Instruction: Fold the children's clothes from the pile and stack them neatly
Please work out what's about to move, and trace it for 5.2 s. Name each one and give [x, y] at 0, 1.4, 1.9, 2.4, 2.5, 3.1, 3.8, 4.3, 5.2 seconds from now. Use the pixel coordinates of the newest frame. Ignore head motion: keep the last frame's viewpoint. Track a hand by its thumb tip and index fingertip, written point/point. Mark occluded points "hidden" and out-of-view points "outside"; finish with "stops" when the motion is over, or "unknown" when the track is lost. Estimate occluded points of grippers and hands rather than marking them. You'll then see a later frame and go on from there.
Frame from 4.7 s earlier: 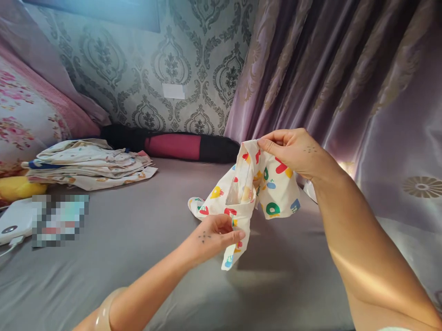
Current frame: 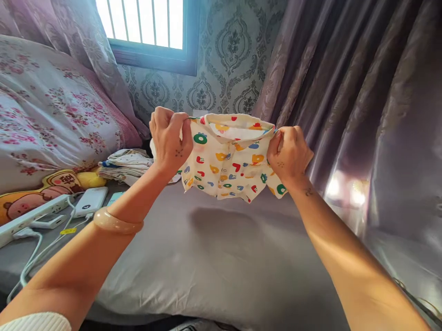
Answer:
white child's shirt with colorful letters: [228, 161] [212, 234] [213, 229] [214, 222] [214, 223] [214, 224] [214, 221] [215, 218] [215, 217]
left hand: [190, 122]/[188, 119] [197, 179]/[197, 181] [199, 183]/[200, 184] [202, 181]/[202, 183] [201, 182]/[202, 183] [206, 183]/[206, 184] [198, 180]/[195, 184] [181, 181]/[181, 184] [183, 180]/[179, 185]
right hand: [279, 134]/[276, 135] [238, 184]/[237, 187] [236, 187]/[235, 190] [235, 185]/[234, 188] [235, 186]/[234, 188] [231, 185]/[231, 187] [238, 184]/[239, 190] [247, 192]/[247, 194] [256, 189]/[256, 190]

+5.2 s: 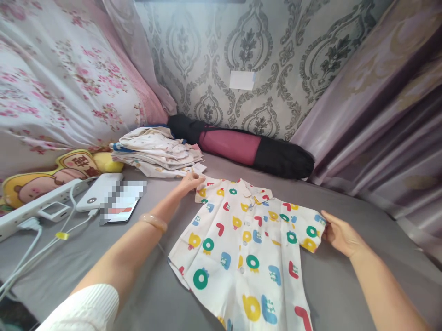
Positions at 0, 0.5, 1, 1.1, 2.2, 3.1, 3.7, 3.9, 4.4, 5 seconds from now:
white child's shirt with colorful letters: [243, 245] [240, 248] [238, 247] [238, 247] [240, 246] [243, 248] [243, 248] [241, 246] [248, 253] [247, 250]
left hand: [205, 179]/[201, 183] [202, 182]/[200, 185] [203, 183]/[198, 185] [202, 184]/[198, 186] [225, 200]/[226, 189] [195, 238]/[188, 227] [196, 247]/[192, 225] unknown
right hand: [317, 215]/[317, 217] [311, 220]/[307, 222] [312, 226]/[313, 225] [313, 228]/[314, 226] [281, 219]/[283, 207] [306, 308]/outside [301, 313]/outside [305, 315]/outside [304, 314]/[301, 305] [266, 326]/outside

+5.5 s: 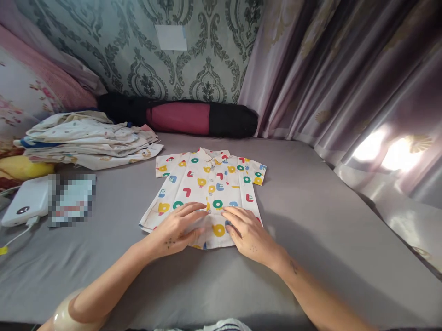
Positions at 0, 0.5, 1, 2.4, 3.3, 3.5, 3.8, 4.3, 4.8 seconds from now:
left hand: [202, 230]/[211, 217] [220, 205]/[222, 206] [234, 164]/[234, 159] [270, 177]/[262, 173] [261, 170]/[261, 172] [256, 166]/[257, 168] [245, 160]/[245, 159] [227, 160]/[226, 157] [216, 164]/[211, 155]
right hand: [229, 227]/[220, 216] [230, 230]/[226, 209] [236, 223]/[237, 204] [264, 208]/[263, 212] [261, 209]/[259, 209] [257, 211]/[258, 205] [253, 215]/[251, 205] [249, 220]/[244, 205] [240, 220]/[235, 219]

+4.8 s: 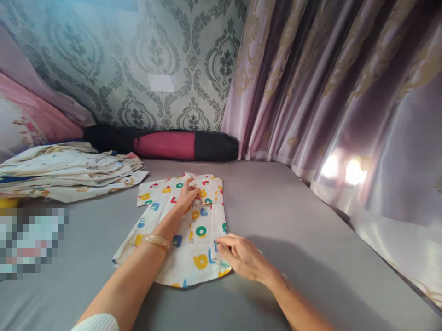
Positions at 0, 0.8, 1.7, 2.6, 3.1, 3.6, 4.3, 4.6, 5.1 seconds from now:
left hand: [200, 188]/[195, 180] [201, 195]/[205, 186] [202, 195]/[207, 186] [213, 195]/[215, 197] [191, 189]/[196, 185] [193, 190]/[197, 187] [194, 191]/[199, 187] [191, 191]/[196, 186] [165, 218]/[172, 210]
right hand: [220, 246]/[217, 246] [210, 206]/[214, 196] [216, 182]/[217, 180] [221, 180]/[219, 177] [203, 186]/[212, 180] [204, 185]/[212, 179] [200, 190]/[208, 182] [201, 190]/[208, 182] [202, 183]/[206, 176]

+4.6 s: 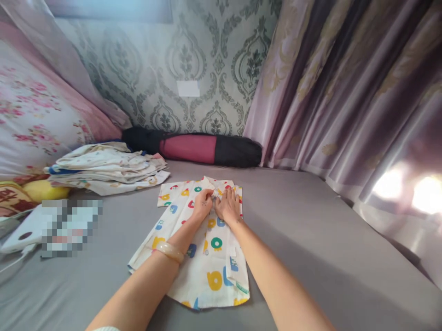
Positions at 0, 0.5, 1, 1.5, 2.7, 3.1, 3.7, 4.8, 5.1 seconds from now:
white child's shirt with colorful letters: [202, 237] [201, 239] [201, 239] [200, 238] [204, 231] [204, 236] [201, 243] [211, 239] [211, 239]
left hand: [208, 197]/[214, 193] [181, 225]/[188, 216] [156, 226]/[160, 221] [155, 228]/[154, 232] [152, 233]/[145, 242] [151, 233]/[146, 242] [158, 228]/[157, 237] [175, 254]/[183, 236] [183, 229]/[186, 227]
right hand: [218, 198]/[226, 189] [220, 190]/[225, 183] [214, 189]/[219, 180] [196, 188]/[202, 181] [155, 197]/[164, 190] [167, 192]/[166, 192] [188, 182]/[187, 173] [210, 201]/[210, 195] [214, 196]/[214, 195]

